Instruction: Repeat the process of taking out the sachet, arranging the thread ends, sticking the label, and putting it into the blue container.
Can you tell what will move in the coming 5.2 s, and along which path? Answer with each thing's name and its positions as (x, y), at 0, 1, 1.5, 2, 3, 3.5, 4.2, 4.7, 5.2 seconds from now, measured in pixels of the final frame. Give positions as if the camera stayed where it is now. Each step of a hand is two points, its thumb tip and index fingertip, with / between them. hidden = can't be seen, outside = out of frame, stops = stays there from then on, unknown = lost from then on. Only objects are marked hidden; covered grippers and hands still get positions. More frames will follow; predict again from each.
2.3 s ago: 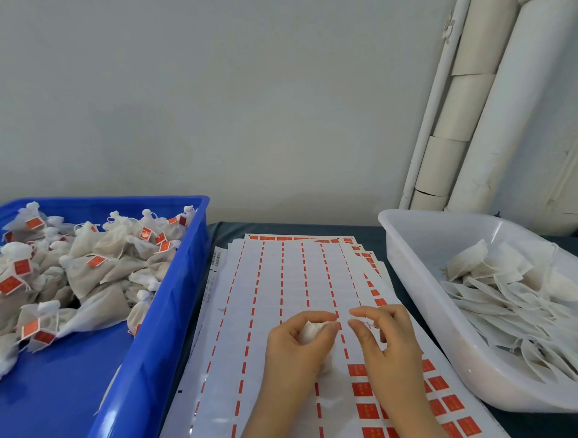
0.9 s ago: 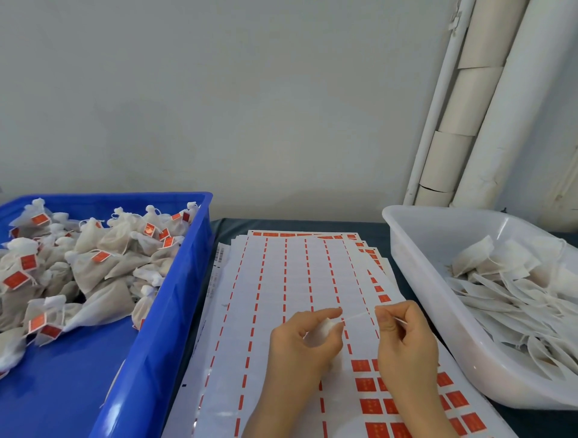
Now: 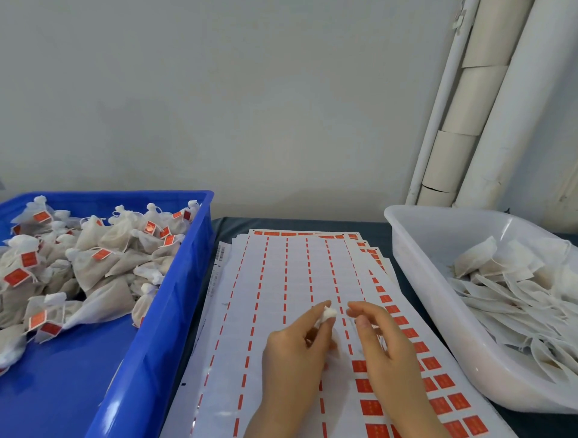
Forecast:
white drawstring sachet: (329, 339) (320, 325) (307, 332) (321, 330) (320, 330) (326, 331) (337, 351) (343, 356) (341, 352)
left hand: (335, 322)/(327, 295) (321, 308)/(325, 295) (315, 323)/(315, 313) (321, 340)/(323, 305) (323, 315)/(329, 317) (329, 313)/(335, 304) (338, 318)/(349, 333) (350, 329)/(358, 335) (334, 330)/(346, 331)
right hand: (352, 318)/(345, 308) (338, 334)/(339, 319) (317, 346)/(317, 346) (316, 344)/(318, 342) (325, 332)/(329, 337) (325, 344)/(330, 334) (341, 335)/(341, 328) (346, 326)/(347, 322) (343, 326)/(344, 321)

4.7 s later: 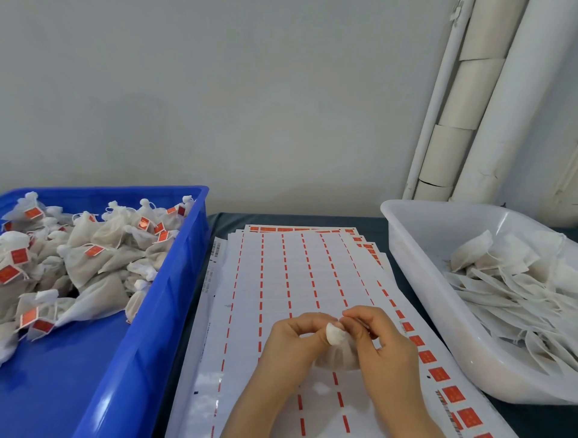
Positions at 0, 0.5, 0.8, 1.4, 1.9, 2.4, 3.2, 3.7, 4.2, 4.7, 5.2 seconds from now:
white drawstring sachet: (338, 350) (336, 347) (331, 343) (333, 360) (336, 358) (329, 360) (333, 356) (335, 356) (335, 362) (336, 370) (340, 400)
left hand: (345, 324)/(353, 329) (330, 325)/(342, 326) (325, 312)/(345, 317) (330, 316)/(338, 319) (333, 318)/(340, 318) (325, 311)/(335, 314) (346, 329)/(349, 319) (336, 335)/(351, 306) (345, 338)/(355, 310) (344, 316)/(347, 329) (351, 323)/(357, 330)
right hand: (341, 321)/(342, 317) (339, 320)/(340, 315) (335, 321)/(332, 318) (350, 315)/(331, 308) (335, 319)/(325, 330) (335, 325)/(334, 328) (361, 309)/(351, 305) (366, 305)/(375, 304) (378, 301)/(374, 290) (382, 300)/(373, 306) (365, 307)/(361, 300)

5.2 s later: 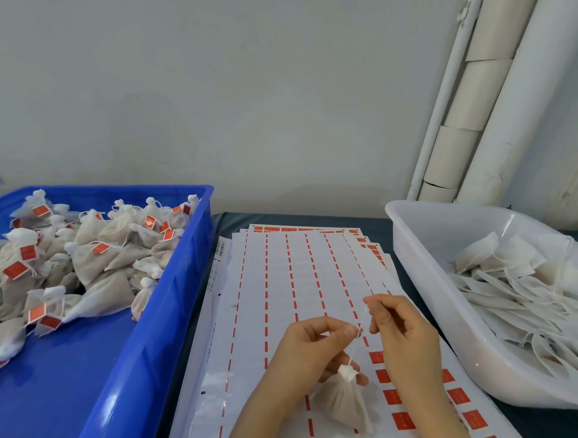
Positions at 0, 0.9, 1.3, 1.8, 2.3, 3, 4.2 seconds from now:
white drawstring sachet: (344, 400) (346, 405) (345, 405) (340, 405) (338, 405) (339, 404) (337, 411)
left hand: (356, 324)/(362, 330) (350, 318)/(356, 322) (338, 307)/(348, 315) (341, 308)/(349, 319) (346, 314)/(354, 327) (348, 321)/(354, 329) (348, 333)/(348, 348)
right hand: (370, 307)/(366, 301) (361, 308)/(361, 289) (391, 329)/(386, 318) (350, 357)/(367, 325) (352, 353)/(357, 333) (356, 347)/(358, 344) (384, 328)/(414, 303)

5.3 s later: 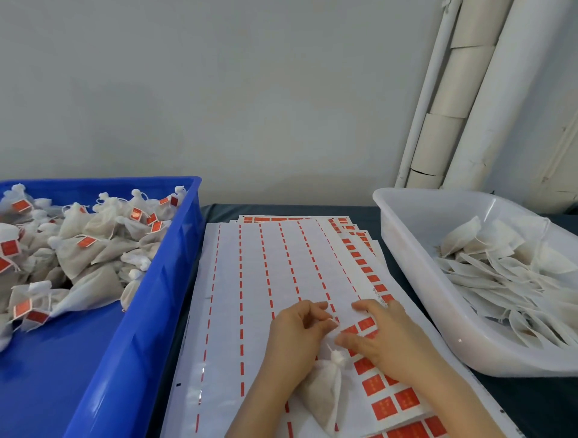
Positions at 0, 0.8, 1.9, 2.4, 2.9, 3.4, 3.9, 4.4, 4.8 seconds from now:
red folding sticker label: (359, 327) (359, 327) (359, 327) (366, 336) (368, 334) (374, 330) (391, 316) (382, 291) (344, 270)
left hand: (332, 314)/(336, 321) (328, 307)/(329, 315) (325, 307)/(324, 312) (323, 309)/(323, 313) (325, 307)/(325, 311) (321, 295)/(326, 301) (315, 295)/(323, 293) (314, 290)/(318, 288) (313, 288)/(317, 285)
right hand: (333, 329)/(353, 296) (330, 326)/(351, 290) (337, 345)/(341, 311) (341, 339)/(341, 321) (349, 330)/(349, 325) (357, 324)/(356, 325) (402, 305)/(402, 305) (384, 297)/(387, 291) (344, 266)/(343, 260)

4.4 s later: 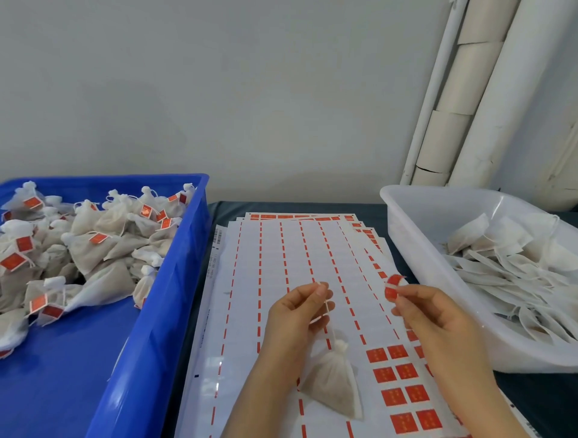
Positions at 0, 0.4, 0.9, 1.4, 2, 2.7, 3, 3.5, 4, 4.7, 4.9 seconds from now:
red folding sticker label: (393, 287) (355, 267) (331, 291) (332, 290) (333, 291) (329, 286) (326, 286) (330, 286) stops
left hand: (324, 286)/(328, 284) (323, 284)/(327, 281) (323, 284)/(335, 284) (324, 284)/(337, 285) (323, 281)/(339, 286) (323, 282)/(330, 270) (325, 281)/(316, 278) (329, 283)/(332, 276) (321, 279)/(329, 275) (322, 279)/(335, 280) (321, 282)/(333, 285)
right hand: (395, 293)/(398, 287) (354, 262)/(353, 256) (329, 287)/(338, 265) (336, 288)/(339, 260) (328, 288)/(336, 265) (336, 285)/(337, 278) (334, 287)/(334, 283) (339, 284)/(346, 264) (334, 282)/(350, 265) (335, 283)/(346, 271) (335, 281)/(338, 271)

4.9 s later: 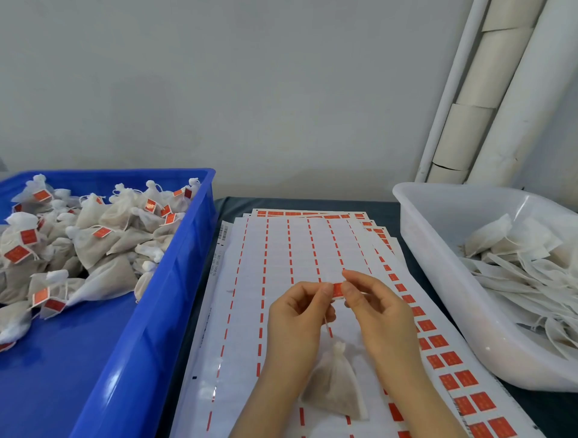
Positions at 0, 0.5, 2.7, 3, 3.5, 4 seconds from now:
white drawstring sachet: (336, 384) (337, 384) (101, 329) stops
red folding sticker label: (337, 290) (336, 291) (127, 309) stops
flat white sachet: hidden hidden hidden hidden (483, 275) (475, 220)
left hand: (327, 284)/(340, 288) (325, 285)/(329, 286) (261, 284)/(280, 279) (264, 283)/(281, 281) (269, 282)/(283, 282) (292, 277)/(306, 279)
right hand: (342, 284)/(345, 273) (341, 287)/(343, 283) (302, 204)/(284, 195) (484, 284)/(495, 291) (512, 287)/(509, 286) (516, 182)/(499, 183)

